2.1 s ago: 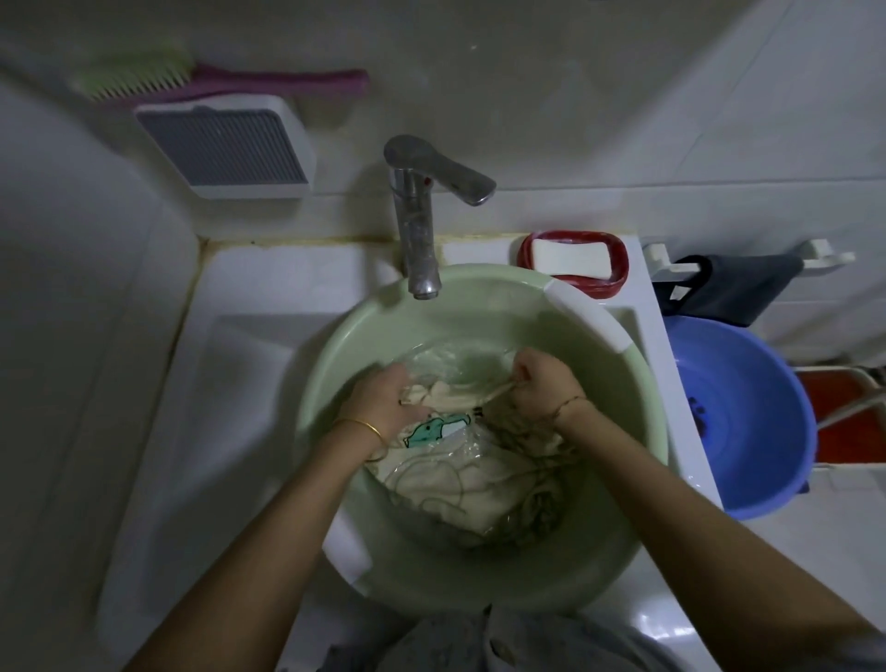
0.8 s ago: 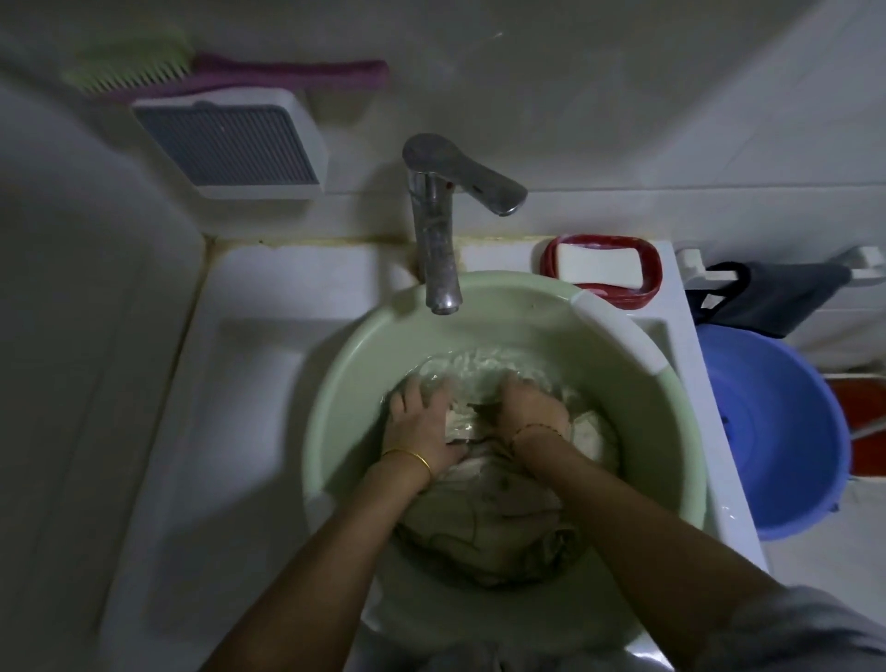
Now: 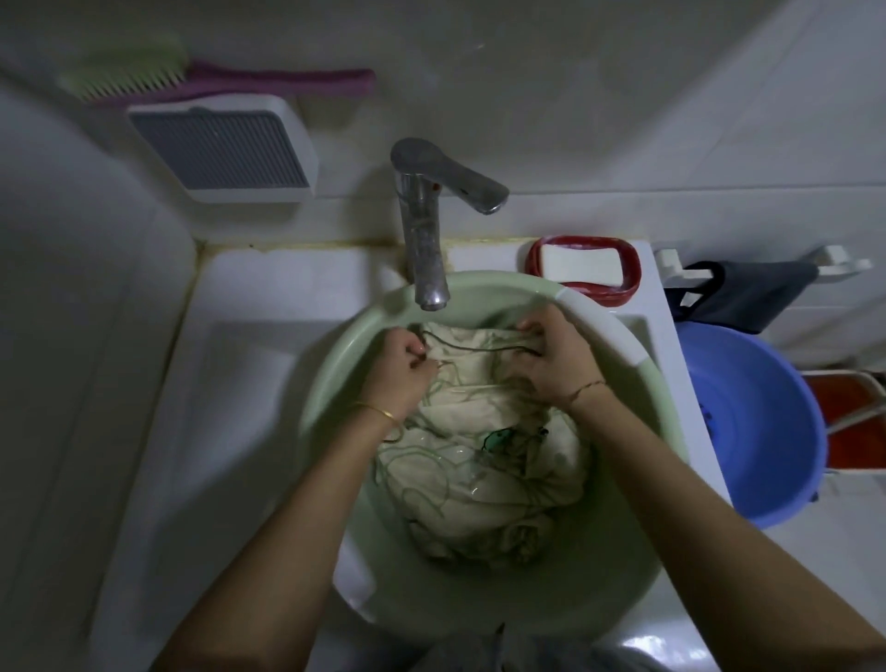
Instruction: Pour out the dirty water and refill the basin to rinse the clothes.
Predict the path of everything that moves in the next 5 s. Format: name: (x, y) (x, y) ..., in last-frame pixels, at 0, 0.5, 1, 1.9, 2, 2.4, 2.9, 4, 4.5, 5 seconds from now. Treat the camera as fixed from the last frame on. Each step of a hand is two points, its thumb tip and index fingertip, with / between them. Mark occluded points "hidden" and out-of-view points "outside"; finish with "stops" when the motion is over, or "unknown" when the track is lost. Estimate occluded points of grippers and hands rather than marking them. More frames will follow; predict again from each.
cream garment with green print: (480, 443) (472, 469) (469, 469) (471, 469) (470, 481) (473, 483) (479, 461) (491, 462) (488, 475) (475, 440)
left hand: (436, 364)/(425, 348) (441, 407)/(436, 377) (438, 344)/(465, 357) (450, 409)/(433, 375) (446, 395)/(433, 365) (435, 366)/(450, 384) (448, 363)/(442, 364) (478, 394)/(498, 414) (454, 444)/(435, 414) (448, 386)/(419, 374)
right hand: (511, 352)/(517, 326) (478, 388)/(491, 350) (436, 363)/(449, 384) (486, 390)/(479, 351) (469, 404)/(453, 364) (422, 374)/(439, 402) (482, 352)/(490, 340) (492, 352)/(497, 377) (454, 419)/(450, 377) (517, 385)/(524, 359)

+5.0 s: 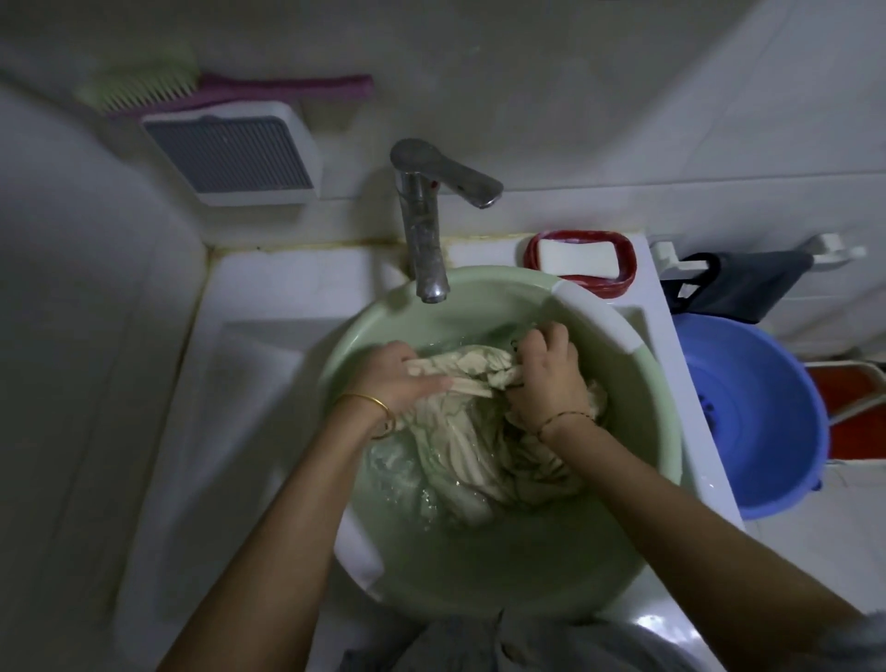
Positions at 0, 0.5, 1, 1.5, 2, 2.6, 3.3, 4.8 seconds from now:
cream garment with green print: (478, 430) (486, 446) (480, 465) (472, 453) (475, 443) (479, 459) (477, 444) (480, 447)
left hand: (450, 378)/(422, 367) (447, 406)/(445, 367) (424, 411)/(423, 381) (456, 372)/(470, 388) (443, 364)/(418, 347) (447, 409)/(441, 374) (458, 350)/(448, 367) (438, 414)/(430, 392)
right hand: (517, 376)/(523, 350) (490, 380)/(496, 344) (478, 444)/(471, 401) (427, 368)/(446, 403) (484, 371)/(503, 339) (479, 398)/(498, 358) (516, 362)/(525, 370) (506, 408)/(487, 354)

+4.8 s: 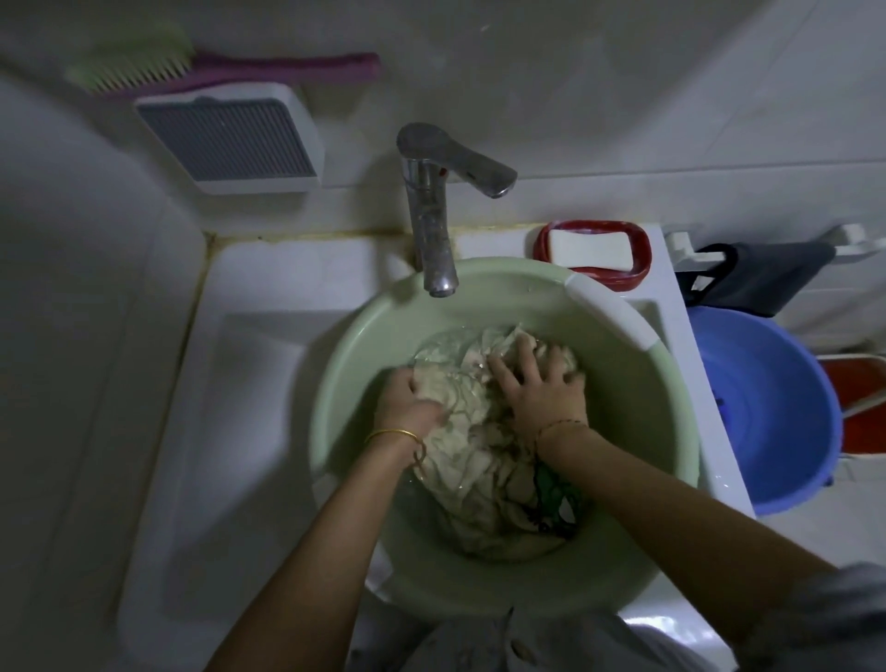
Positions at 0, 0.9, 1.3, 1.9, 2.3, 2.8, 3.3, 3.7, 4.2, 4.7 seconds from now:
cream garment with green print: (487, 443) (462, 429) (482, 435) (459, 439) (479, 447) (479, 428) (486, 420) (482, 406) (466, 446) (472, 441)
left hand: (445, 410)/(436, 388) (460, 380)/(460, 378) (451, 378)/(425, 343) (438, 355)/(459, 359) (468, 381)/(482, 394) (487, 441)/(460, 377) (503, 440)/(489, 428) (455, 477)/(466, 452) (413, 365)/(428, 385) (352, 349)/(369, 363)
right hand: (514, 404)/(494, 348) (422, 378)/(439, 398) (493, 376)/(523, 336) (467, 382)/(473, 379) (465, 346)/(475, 368) (488, 438)/(483, 367) (533, 408)/(529, 370) (505, 487)/(502, 444) (508, 461)/(523, 365) (560, 381)/(542, 386)

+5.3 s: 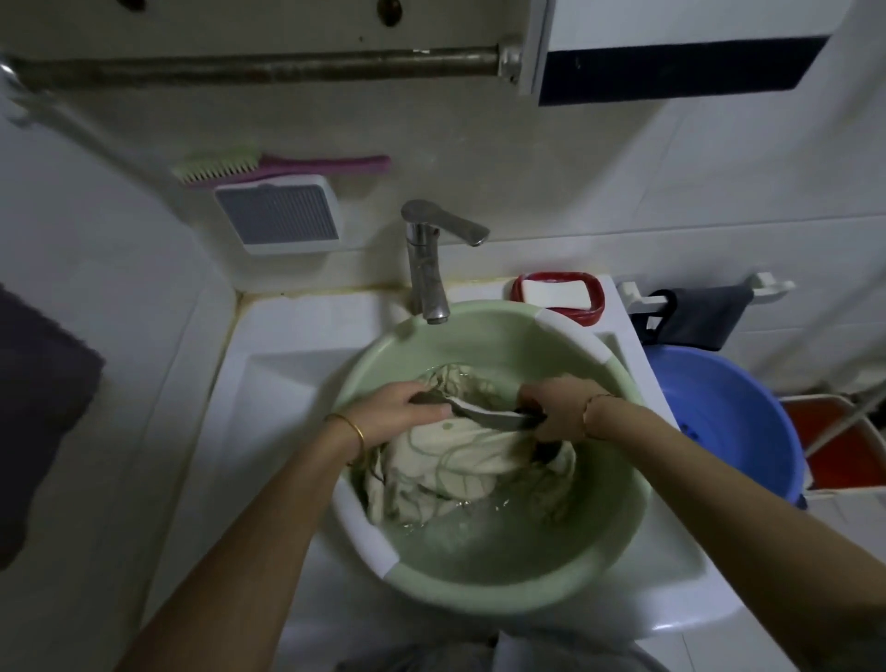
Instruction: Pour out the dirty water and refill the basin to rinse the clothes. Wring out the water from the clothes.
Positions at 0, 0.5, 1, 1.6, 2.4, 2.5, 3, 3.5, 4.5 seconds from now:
cream garment with green print: (464, 450) (476, 476) (473, 476) (484, 461) (457, 343) (470, 339) (479, 362) (536, 374) (481, 368)
left hand: (453, 407)/(447, 407) (474, 458)/(461, 425) (463, 421)/(455, 396) (500, 352)/(509, 350) (483, 401)/(437, 345) (471, 385)/(440, 351) (481, 286)/(468, 260) (500, 344)/(567, 309) (471, 366)/(458, 335)
right hand: (531, 426)/(521, 408) (466, 439)/(467, 397) (483, 433)/(476, 421) (469, 390)/(473, 376) (511, 162)/(515, 198) (553, 147)/(549, 174) (550, 361)/(528, 378) (501, 346)/(454, 351) (493, 313)/(462, 332)

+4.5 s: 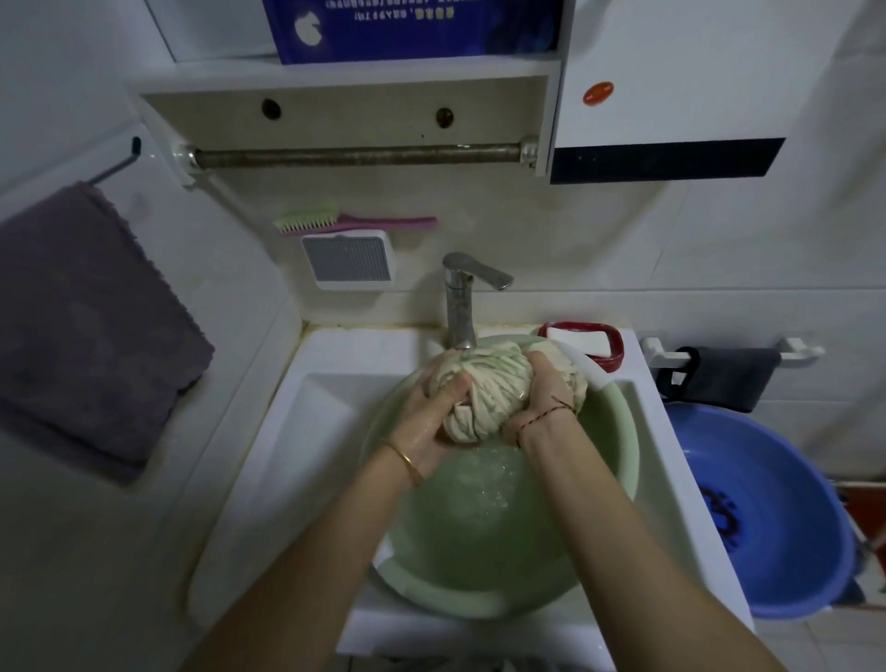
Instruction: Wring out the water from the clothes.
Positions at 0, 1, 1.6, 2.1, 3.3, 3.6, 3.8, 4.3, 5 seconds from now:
cream garment with green print: (496, 388) (500, 383) (525, 395) (505, 388) (496, 371) (489, 362) (488, 360) (482, 365) (498, 364)
left hand: (482, 375)/(480, 361) (471, 361)/(501, 386) (485, 386)/(515, 279) (482, 318)/(493, 306) (481, 405)/(467, 330) (497, 361)/(469, 316) (443, 322)/(485, 325) (506, 345)/(512, 359) (462, 329)/(504, 346)
right hand: (509, 343)/(483, 359) (489, 365)/(492, 356) (503, 372)/(468, 338) (510, 329)/(490, 347) (510, 341)/(473, 348) (498, 338)/(459, 351) (509, 305)/(500, 323) (472, 339)/(492, 345) (519, 323)/(511, 311)

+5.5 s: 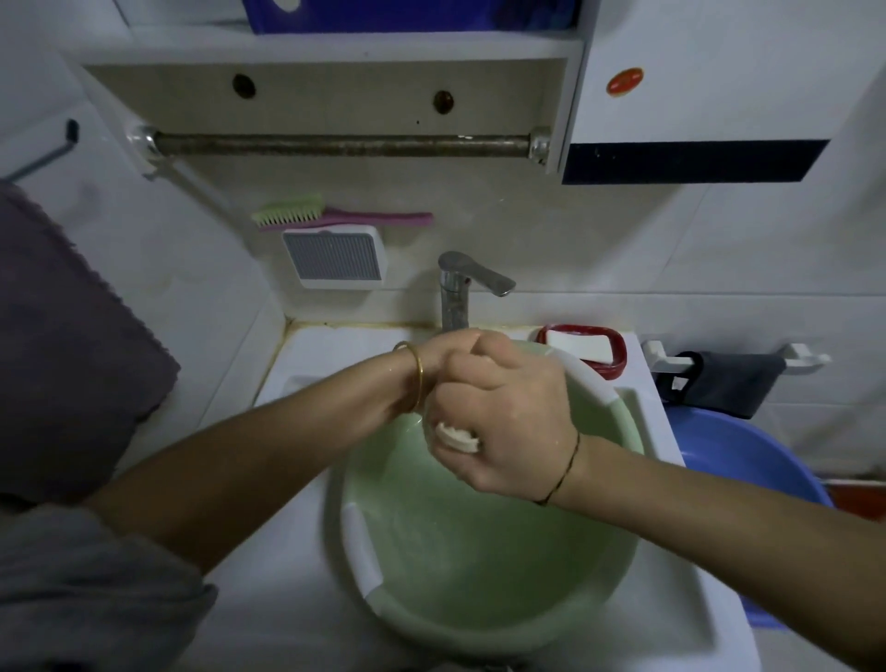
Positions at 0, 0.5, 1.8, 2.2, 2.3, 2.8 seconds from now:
cream garment with green print: (460, 430) (476, 377) (524, 414) (490, 392) (482, 390) (472, 371)
right hand: (427, 416)/(438, 411) (496, 348)/(497, 302) unknown

